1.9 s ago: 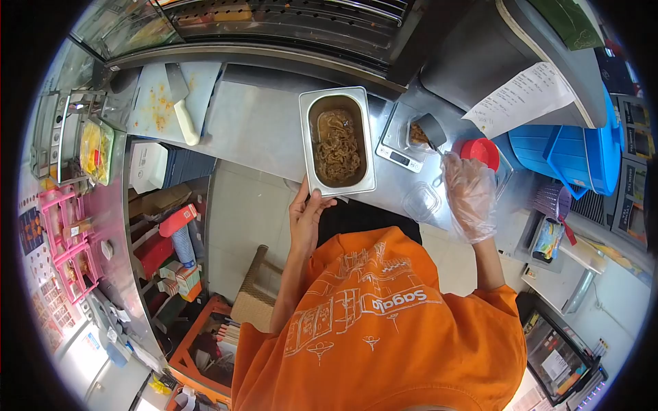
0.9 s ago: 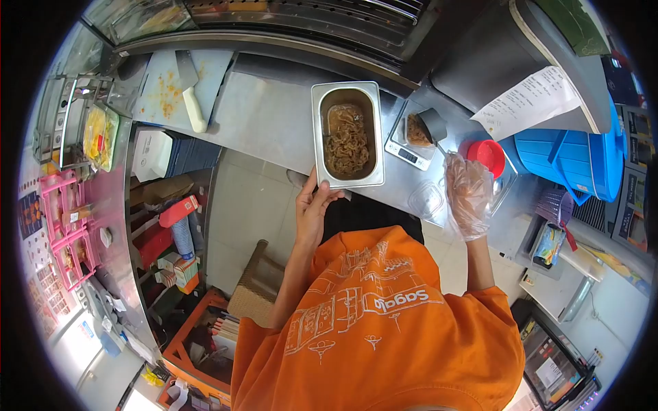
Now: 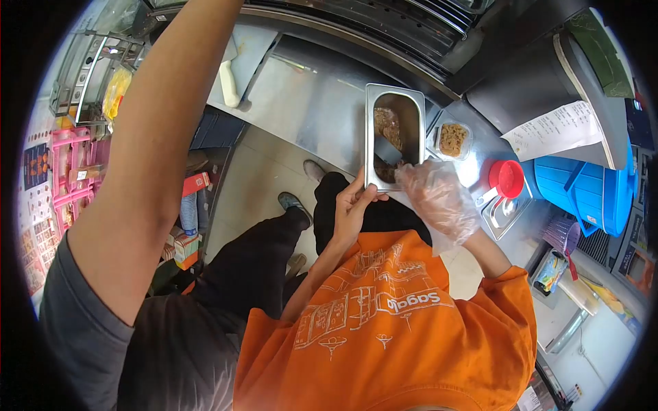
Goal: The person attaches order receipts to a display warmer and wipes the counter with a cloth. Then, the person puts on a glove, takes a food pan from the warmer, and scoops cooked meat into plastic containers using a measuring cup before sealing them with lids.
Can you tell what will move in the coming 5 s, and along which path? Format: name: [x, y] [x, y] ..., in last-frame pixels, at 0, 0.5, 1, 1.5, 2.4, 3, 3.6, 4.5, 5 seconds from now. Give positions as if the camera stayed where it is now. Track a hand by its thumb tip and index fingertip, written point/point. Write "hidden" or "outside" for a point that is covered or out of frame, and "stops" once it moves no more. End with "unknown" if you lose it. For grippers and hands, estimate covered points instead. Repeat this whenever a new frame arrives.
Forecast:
steel food pan of cooked meat: [395, 138] [390, 136] [390, 134] [390, 135] [383, 133] [376, 130] stops
gray measuring cup: [388, 151] [400, 140] [399, 130] [387, 138] [389, 143] [409, 127] [405, 125] [477, 145] [483, 141]
left hand: [373, 187]/[368, 163] [371, 186]/[366, 164] [369, 186]/[364, 161] [369, 186]/[363, 163] [368, 183]/[362, 160] [359, 178]/[352, 157] [354, 172]/[344, 149] [375, 179]/[377, 162] [379, 179]/[382, 163]
right hand: [412, 182]/[410, 176] [439, 158]/[432, 160] [437, 157]/[432, 157] [408, 170]/[407, 166] [440, 159]/[434, 174] [458, 154]/[455, 172] [459, 155]/[455, 164] [501, 184]/[496, 184] [501, 182]/[497, 179]

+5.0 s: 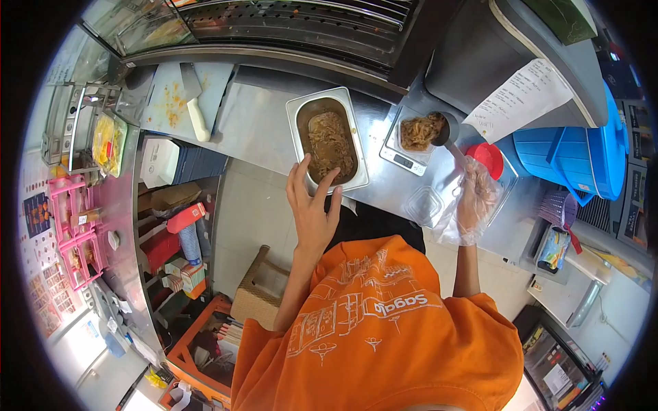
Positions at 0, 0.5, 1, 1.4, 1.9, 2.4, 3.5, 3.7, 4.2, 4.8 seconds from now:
gray measuring cup: [442, 129] [448, 129] [452, 128] [442, 132] [440, 130] [439, 129] [455, 125] [451, 123] [375, 133] [315, 151]
right hand: [468, 168]/[464, 165] [481, 170]/[475, 168] [488, 172]/[478, 174] [470, 171]/[464, 170] [465, 177]/[461, 175] [461, 178]/[460, 172] [483, 178]/[476, 172] [483, 175]/[475, 170] [423, 173]/[422, 166] [374, 207]/[378, 171]

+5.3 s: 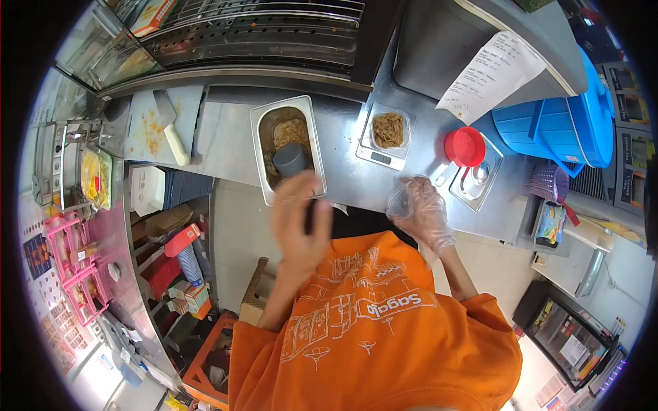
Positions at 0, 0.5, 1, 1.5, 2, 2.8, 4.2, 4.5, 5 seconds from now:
small clear plastic container: [388, 130] [388, 130] [389, 127] [387, 128] [385, 136] hidden [142, 295] [118, 286] [97, 279]
clear plastic lid: [403, 200] [412, 161] [390, 127] [387, 127] [386, 133] hidden [148, 288] [123, 280] [101, 273]
left hand: [326, 201]/[317, 175] [394, 166]/[389, 142] [380, 139]/[364, 122] [380, 141]/[367, 124] [382, 141]/[372, 125] [357, 132]/[362, 125] [135, 299]/[145, 292] [113, 290]/[121, 285] [100, 280]/[94, 277]
right hand: [397, 215]/[404, 179] [408, 190]/[424, 146] [398, 151]/[387, 107] [395, 151]/[386, 108] [395, 155]/[385, 114] [389, 195]/[357, 135] [129, 295]/[136, 295] [106, 285]/[113, 284] [86, 275]/[91, 276]

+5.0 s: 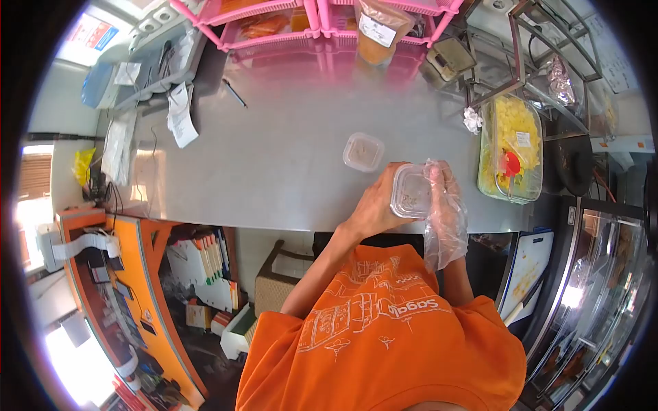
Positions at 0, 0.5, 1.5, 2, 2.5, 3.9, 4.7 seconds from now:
small clear plastic container: [412, 192] [406, 178] [416, 200] [409, 190] [393, 166] hidden [462, 137]
clear plastic lid: [412, 190] [406, 176] [428, 201] [409, 188] [394, 164] hidden [463, 135]
left hand: [417, 215]/[407, 165] [399, 205]/[402, 148] [403, 232]/[408, 171] [382, 207]/[379, 156] [379, 160]/[376, 134] [408, 133]/[406, 115] [397, 61]/[365, 29]
right hand: [435, 168]/[422, 170] [411, 154]/[419, 138] [406, 166]/[418, 130] [410, 166]/[415, 158] [403, 148]/[414, 136] [410, 122]/[416, 105] [476, 227]/[481, 219]

